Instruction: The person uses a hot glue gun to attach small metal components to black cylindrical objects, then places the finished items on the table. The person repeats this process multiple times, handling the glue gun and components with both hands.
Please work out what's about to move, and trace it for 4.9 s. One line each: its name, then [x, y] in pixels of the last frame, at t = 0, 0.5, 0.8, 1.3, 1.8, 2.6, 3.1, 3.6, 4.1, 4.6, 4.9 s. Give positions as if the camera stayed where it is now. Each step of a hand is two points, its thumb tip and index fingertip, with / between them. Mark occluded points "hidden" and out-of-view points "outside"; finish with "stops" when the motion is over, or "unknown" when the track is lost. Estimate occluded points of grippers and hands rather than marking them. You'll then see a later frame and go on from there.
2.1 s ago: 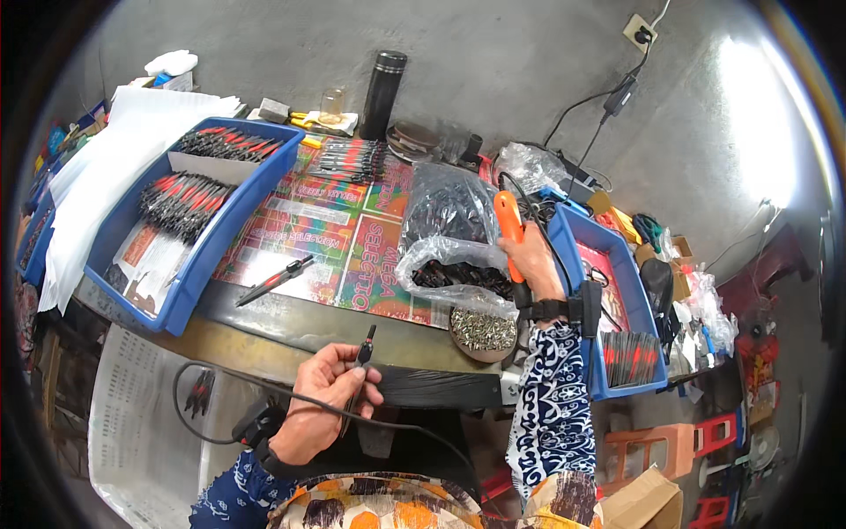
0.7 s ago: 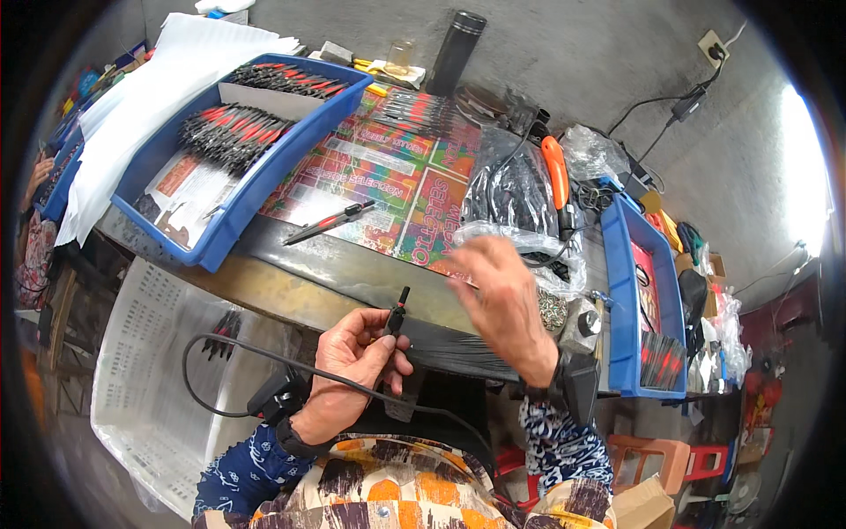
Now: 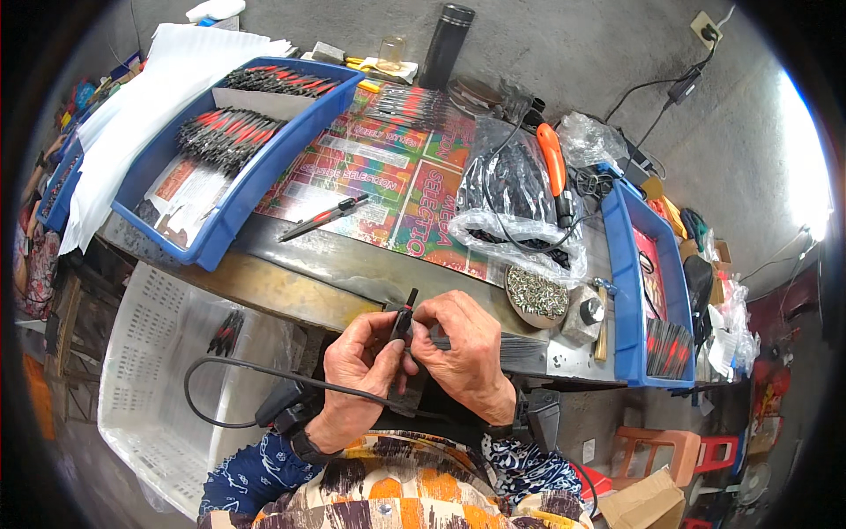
black and red drawing compass body: [395, 349] [388, 346] [397, 348] [410, 367] [408, 388] [432, 387] [423, 390] [423, 393] [451, 404] [470, 396] [476, 399]
black plastic compass cap with stem: [407, 313] [398, 312] [408, 320] [425, 347] [432, 381] [453, 385] hidden hidden hidden hidden hidden
left hand: [403, 341]/[407, 319] [393, 341]/[395, 318] [401, 345]/[405, 327] [413, 366]/[422, 351] [418, 392]/[418, 373] [433, 395]/[438, 383] [420, 397]/[423, 386] [419, 405]/[422, 389] [444, 411]/[454, 395] [477, 406]/[462, 387] [480, 407]/[469, 388]
right hand: [417, 328]/[424, 316] [452, 329]/[455, 324] [478, 311]/[480, 307] [452, 359]/[451, 324] [439, 388]/[442, 368] [455, 396]/[477, 382] [437, 417]/[448, 405] [499, 393]/[502, 395] [482, 392]/[483, 393] [476, 395]/[478, 396] [478, 397]/[481, 398]

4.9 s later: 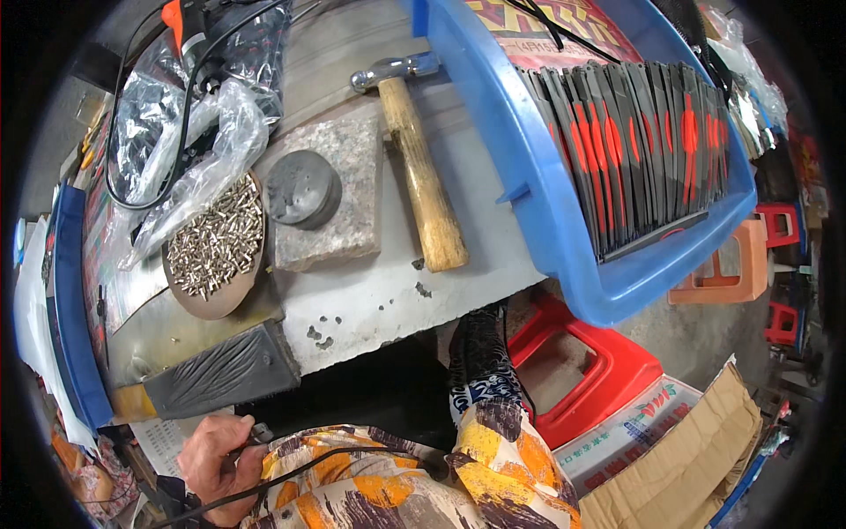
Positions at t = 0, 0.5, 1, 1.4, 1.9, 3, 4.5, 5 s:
black and red drawing compass body: [258, 435] [234, 437] [176, 429] [164, 410] [156, 402] [129, 439] [207, 454] [213, 459]
black plastic compass cap with stem: hidden hidden hidden hidden hidden [137, 334] [204, 437] [216, 445]
left hand: [268, 443]/[241, 428] [241, 448]/[221, 434] [183, 431]/[163, 423] [172, 417]/[154, 408] [164, 410]/[148, 400] [124, 445]/[131, 430] [212, 461]/[204, 448] [221, 462]/[202, 455]
right hand: [465, 272]/[472, 269] [477, 264]/[485, 259] [395, 364]/[391, 335] [186, 336]/[168, 320] [152, 224]/[154, 227] [150, 341]/[123, 323] [209, 447]/[196, 424] [211, 446]/[212, 433]

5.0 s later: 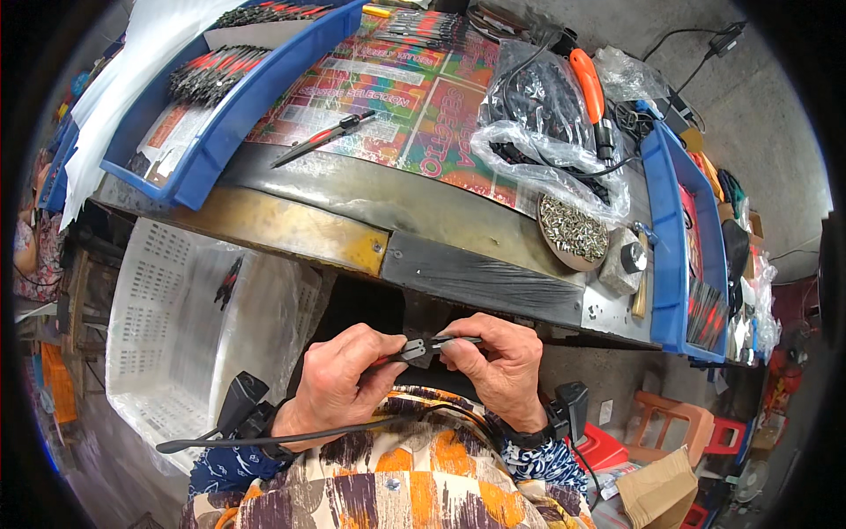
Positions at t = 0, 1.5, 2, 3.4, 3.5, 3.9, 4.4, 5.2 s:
black and red drawing compass body: [399, 354] [395, 374] [398, 383] [410, 353] [414, 348] [404, 315] [402, 296] [409, 301]
black plastic compass cap with stem: [447, 341] [414, 369] [416, 378] [428, 350] [432, 346] [430, 309] [422, 290] [423, 295]
left hand: [399, 363]/[398, 343] [397, 380]/[398, 364] [396, 387]/[398, 375] [412, 358]/[413, 340] [413, 354]/[417, 335] [407, 323]/[408, 300] [398, 308]/[401, 284] [401, 314]/[400, 285]
right hand: [446, 338]/[443, 329] [421, 378]/[421, 357] [423, 384]/[421, 370] [430, 362]/[431, 334] [436, 358]/[435, 327] [514, 255]/[514, 241] [507, 246]/[511, 246] [443, 311]/[446, 311]

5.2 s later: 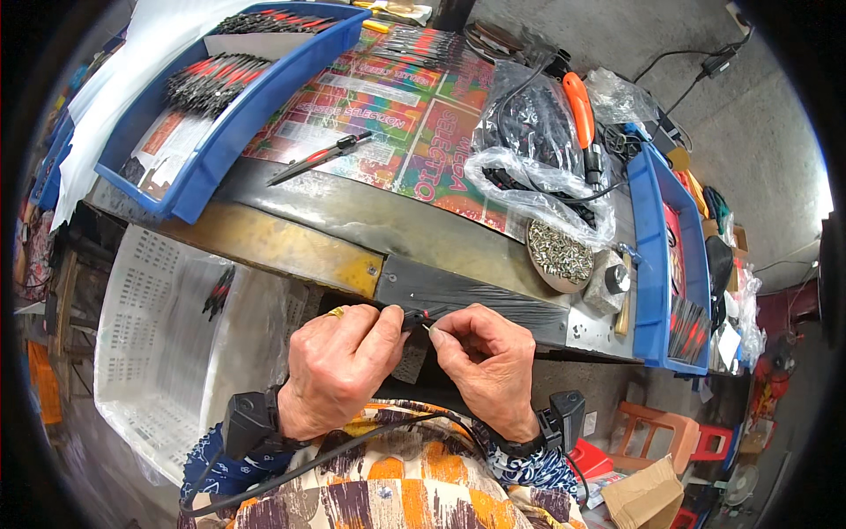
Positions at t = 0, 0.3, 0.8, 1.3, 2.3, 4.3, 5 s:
black and red drawing compass body: [403, 323] [407, 323] [413, 321] [416, 320] [421, 331] hidden [428, 334]
black plastic compass cap with stem: [416, 317] [419, 319] [423, 318] [427, 317] [437, 322] hidden [441, 330]
left hand: [394, 335]/[395, 308] [391, 340]/[396, 311] [391, 350]/[399, 311] [396, 349]/[404, 311] [407, 347]/[413, 319] unknown
right hand: [435, 333]/[438, 332] [433, 332]/[435, 333] [433, 332]/[434, 334] [435, 331]/[437, 332] [437, 330]/[432, 313] [539, 281]/[547, 268] [539, 291]/[544, 284]

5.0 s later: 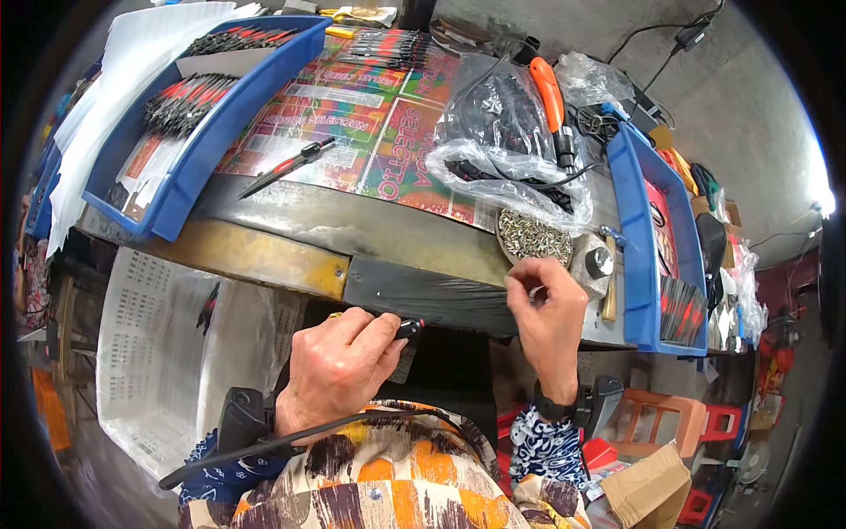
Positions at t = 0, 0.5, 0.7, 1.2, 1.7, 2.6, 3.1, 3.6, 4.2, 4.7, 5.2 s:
black and red drawing compass body: [398, 332] [406, 348] [407, 350] [408, 352] [405, 352] [406, 354] [405, 357] [405, 358] [407, 355] [406, 355] [389, 360]
black plastic compass cap with stem: [411, 327] [416, 345] [416, 346] [415, 349] [413, 349] [412, 351] [419, 352] [419, 353] [414, 351] stops
left hand: [393, 343]/[394, 325] [399, 362]/[399, 341] [402, 365]/[399, 344] [402, 366]/[399, 348] [390, 367]/[396, 342] [388, 368]/[397, 345] [402, 365]/[402, 345] [397, 366]/[400, 351] [397, 364]/[401, 347] [398, 366]/[400, 350] [405, 369]/[396, 350]
right hand: [513, 281]/[517, 274] [430, 343]/[438, 337] [428, 344]/[435, 338] [423, 345]/[430, 336] [420, 354]/[425, 333] [413, 349]/[410, 342] [430, 348]/[415, 336] [422, 348]/[412, 346] [417, 346]/[411, 337] [415, 345]/[410, 340] [427, 347]/[415, 340]

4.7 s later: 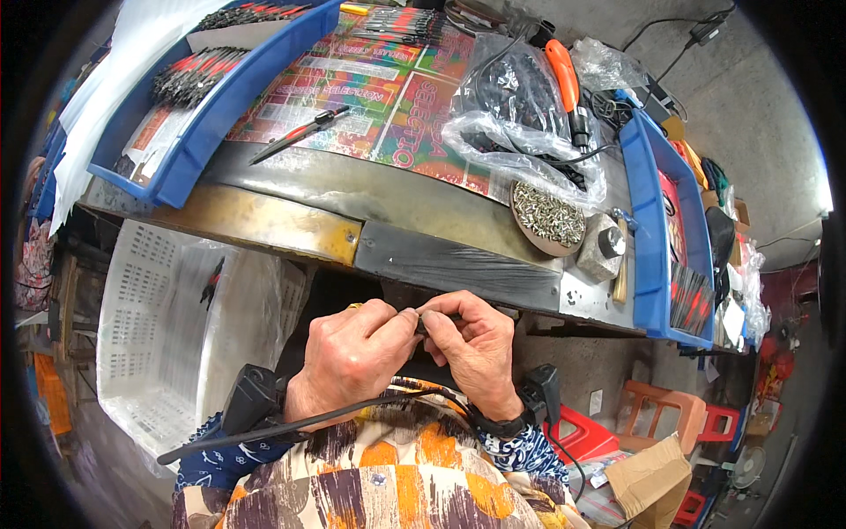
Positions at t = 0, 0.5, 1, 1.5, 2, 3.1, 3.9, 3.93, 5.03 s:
black and red drawing compass body: [416, 325] [399, 330] [401, 342] [403, 343] [407, 354] [409, 353] [409, 351] [409, 350] [411, 362]
black plastic compass cap with stem: [422, 323] [422, 326] [417, 338] [418, 338] [423, 349] [425, 348] [425, 345] [425, 344] [430, 349]
left hand: [408, 337]/[410, 319] [415, 340]/[407, 319] [418, 345]/[407, 346] [420, 346]/[406, 351] [423, 357]/[409, 362] [427, 353]/[413, 361] [425, 348]/[408, 357] stops
right hand: [426, 316]/[421, 310] [438, 317]/[426, 310] [424, 336]/[415, 333] [423, 334]/[421, 329] [431, 343]/[424, 346] [431, 341]/[428, 341] [427, 340]/[426, 340] [428, 339]/[426, 339] [435, 335]/[431, 340]

